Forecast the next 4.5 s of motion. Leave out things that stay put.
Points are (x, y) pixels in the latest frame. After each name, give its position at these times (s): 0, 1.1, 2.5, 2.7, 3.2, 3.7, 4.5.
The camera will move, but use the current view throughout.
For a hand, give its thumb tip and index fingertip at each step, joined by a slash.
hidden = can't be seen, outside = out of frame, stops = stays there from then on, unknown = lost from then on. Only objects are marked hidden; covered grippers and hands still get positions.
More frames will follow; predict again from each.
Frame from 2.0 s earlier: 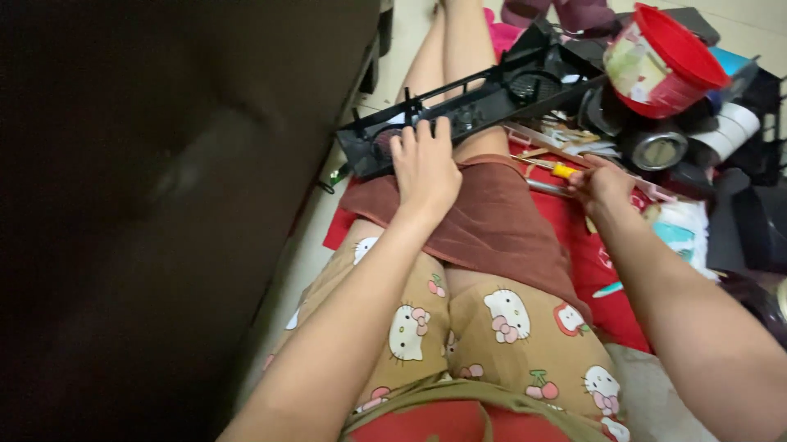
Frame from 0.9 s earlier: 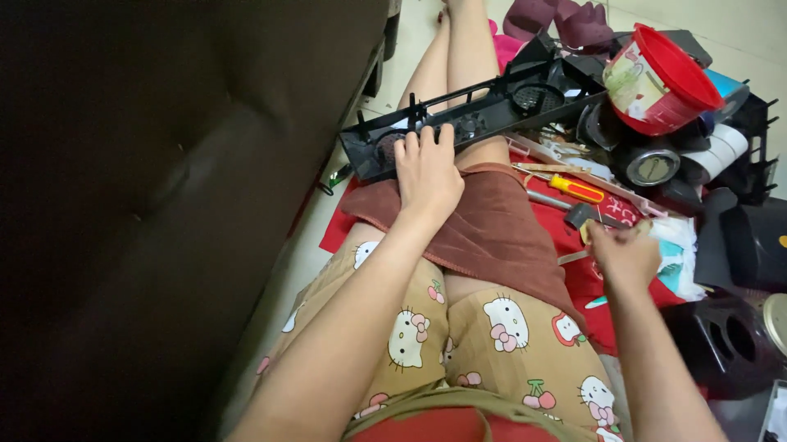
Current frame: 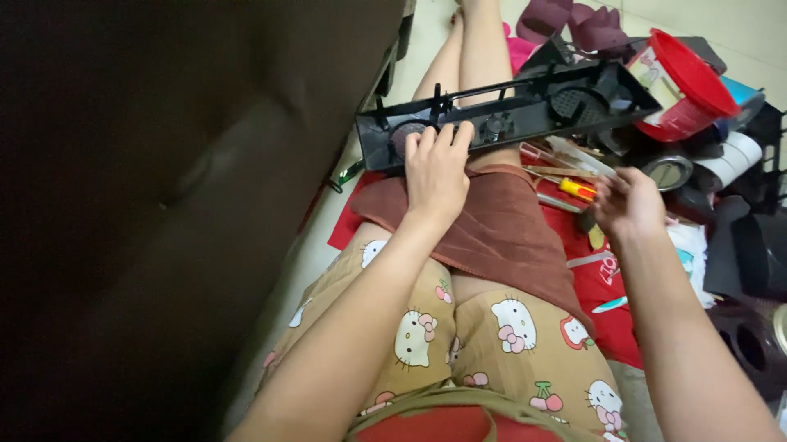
white plastic strip: hidden (451, 155) (492, 179) (494, 179) (497, 189) (499, 187) (494, 181)
small yellow and black sandpaper piece: hidden (522, 196) (508, 194) (501, 198) hidden hidden (486, 215)
left hand: (461, 160)/(465, 139) (432, 139)/(461, 166) (503, 183)/(503, 188) (507, 186)/(504, 188) (509, 199)/(503, 186) stops
right hand: (620, 168)/(610, 176) (515, 200)/(551, 156) (503, 203)/(511, 192) (505, 198)/(506, 188) (526, 194)/(523, 190) (523, 196)/(519, 189) (501, 196)/(495, 196)

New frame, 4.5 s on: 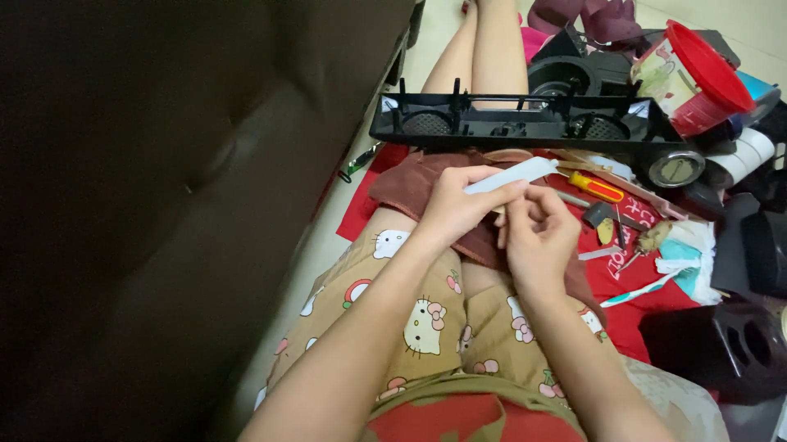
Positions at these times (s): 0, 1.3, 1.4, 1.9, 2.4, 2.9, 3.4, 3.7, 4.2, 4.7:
white plastic strip: (510, 177) (512, 172) (515, 173) (495, 147) (520, 175) (528, 177) (526, 190) (525, 183) (520, 161) (545, 163)
small yellow and black sandpaper piece: (500, 210) hidden hidden (477, 209) (533, 180) (504, 189) (578, 176) (563, 175) (540, 180) (515, 185)
left hand: (528, 191)/(519, 179) (522, 182)/(513, 196) (520, 182)/(512, 196) (496, 160)/(494, 169) (497, 156)/(497, 196) (499, 161)/(495, 199) (505, 176)/(495, 212) (503, 173)/(505, 192) (491, 158)/(502, 177) (511, 165)/(515, 193)
right hand: (517, 192)/(511, 191) (510, 201)/(502, 197) (517, 196)/(507, 190) (493, 199)/(490, 198) (534, 184)/(544, 180) (497, 197)/(510, 190) (572, 180)/(587, 177) (560, 178)/(567, 177) (509, 187)/(514, 189) (513, 184)/(520, 183)

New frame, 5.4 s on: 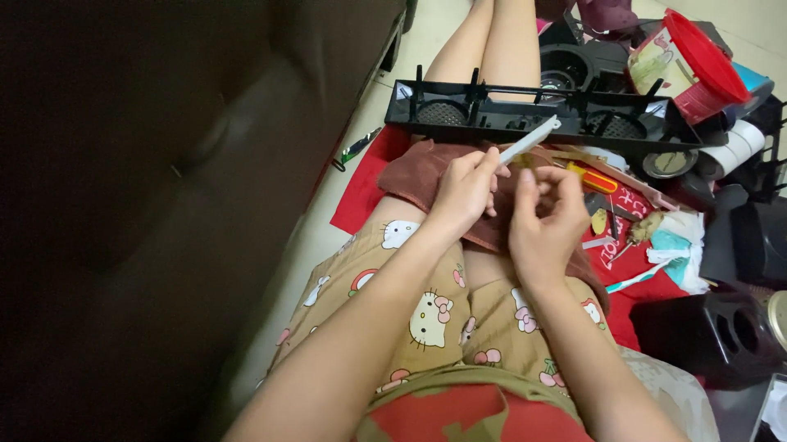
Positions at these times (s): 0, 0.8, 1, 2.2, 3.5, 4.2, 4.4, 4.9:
white plastic strip: (523, 145) (535, 190) (540, 194) (554, 174) (553, 170) (553, 189) (560, 195) (549, 195)
small yellow and black sandpaper piece: (526, 162) (544, 159) (550, 160) (569, 148) (558, 145) (555, 160) (551, 160) (541, 162)
left hand: (495, 154)/(507, 174) (512, 175)/(518, 182) (521, 179)/(527, 188) (446, 44)/(438, 83) (406, 68)/(408, 66) (620, 11)/(622, 27) (685, 47)/(678, 57) (694, 51)/(684, 36)
right hand: (529, 173)/(536, 170) (549, 169)/(556, 166) (554, 165)/(560, 165) (568, 158)/(569, 156) (557, 156)/(559, 153) (556, 171)/(556, 171) (554, 176)/(553, 179) (549, 176)/(547, 177)

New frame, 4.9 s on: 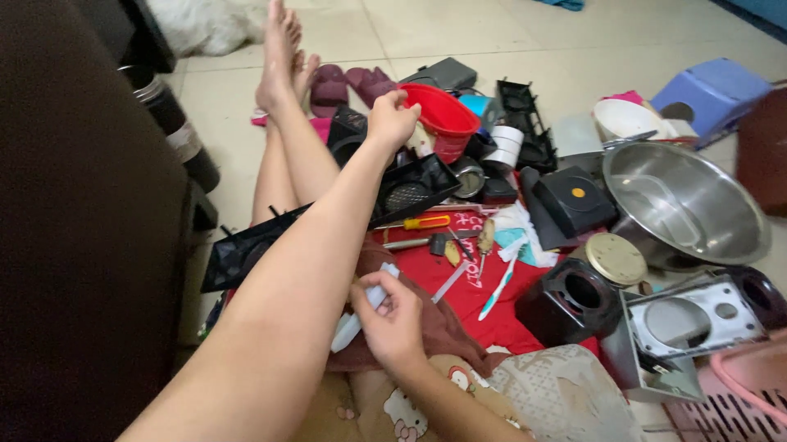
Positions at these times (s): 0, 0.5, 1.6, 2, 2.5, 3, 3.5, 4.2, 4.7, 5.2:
white plastic strip: (363, 307) (337, 326) (310, 318) (304, 325) (303, 322) (302, 322) (300, 322) (303, 314) (311, 315) (313, 312)
small yellow and black sandpaper piece: (337, 286) (333, 288) (282, 342) (307, 309) (314, 302) (299, 319) (311, 313) (314, 315) (318, 314) (321, 313)
left hand: (414, 110)/(404, 97) (296, 219)/(308, 218) (289, 327)/(315, 332) (287, 328)/(311, 334) (284, 326)/(308, 335) (283, 326)/(306, 333) (281, 328)/(302, 336) (287, 326)/(309, 328) (300, 326)/(315, 338) (298, 327)/(315, 337)
right hand: (352, 291)/(352, 292) (341, 293)/(345, 291) (284, 347)/(297, 349) (306, 317)/(316, 323) (318, 308)/(326, 310) (300, 324)/(310, 331) (310, 311)/(321, 318) (313, 308)/(322, 319) (303, 316)/(317, 331) (327, 292)/(336, 306)

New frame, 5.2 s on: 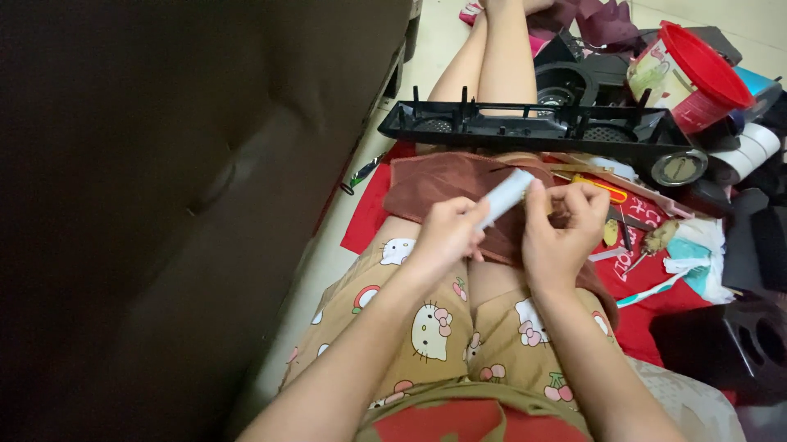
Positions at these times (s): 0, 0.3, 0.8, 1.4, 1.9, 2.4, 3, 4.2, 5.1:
white plastic strip: (503, 198) (497, 193) (482, 187) (477, 191) (484, 193) stops
small yellow and black sandpaper piece: (521, 198) (523, 199) (501, 203) hidden hidden hidden hidden (487, 209) hidden
left hand: (487, 202)/(487, 222) (484, 201)/(485, 215) (464, 188)/(481, 203) (462, 182)/(478, 208) (469, 185)/(482, 208) (477, 188)/(489, 210) stops
right hand: (536, 184)/(538, 199) (535, 186)/(536, 204) (511, 192)/(514, 209) (488, 202)/(496, 220) (481, 203)/(487, 224) (487, 201)/(492, 224) (484, 200)/(490, 220) (491, 198)/(494, 215) (507, 191)/(505, 203)

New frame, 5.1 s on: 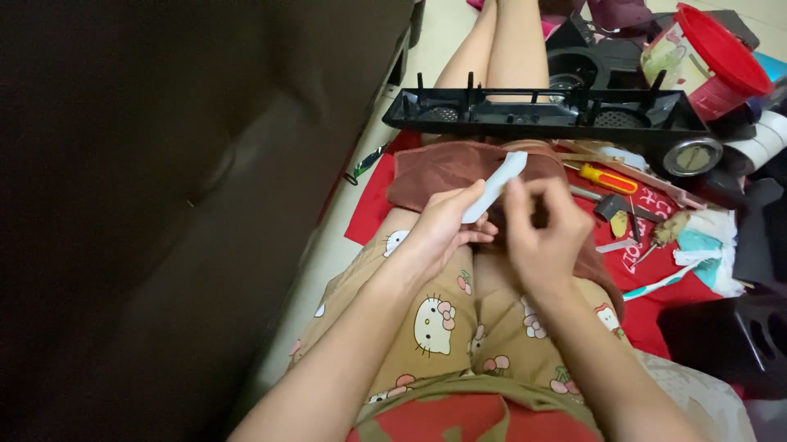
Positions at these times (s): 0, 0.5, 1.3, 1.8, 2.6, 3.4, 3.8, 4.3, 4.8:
white plastic strip: (493, 187) (498, 192) (491, 180) (499, 189) (521, 210) (494, 210) (496, 216) (473, 202) (471, 201)
small yellow and black sandpaper piece: hidden hidden (467, 207) (577, 177) (591, 176) (538, 173) (536, 175) (490, 194) (442, 213)
left hand: (483, 178)/(491, 200) (490, 185)/(493, 197) (474, 175)/(484, 187) (484, 182)/(492, 198) (498, 204)/(505, 229) (470, 208)/(473, 197) (471, 206)/(482, 186) (459, 220)/(444, 188) (439, 219)/(446, 192)
right hand: (513, 183)/(511, 195) (490, 201)/(492, 217) (458, 208)/(469, 213) (568, 167)/(578, 174) (586, 169)/(595, 175) (546, 179)/(544, 160) (541, 185)/(558, 153) (483, 220)/(472, 215) (458, 217)/(445, 218)

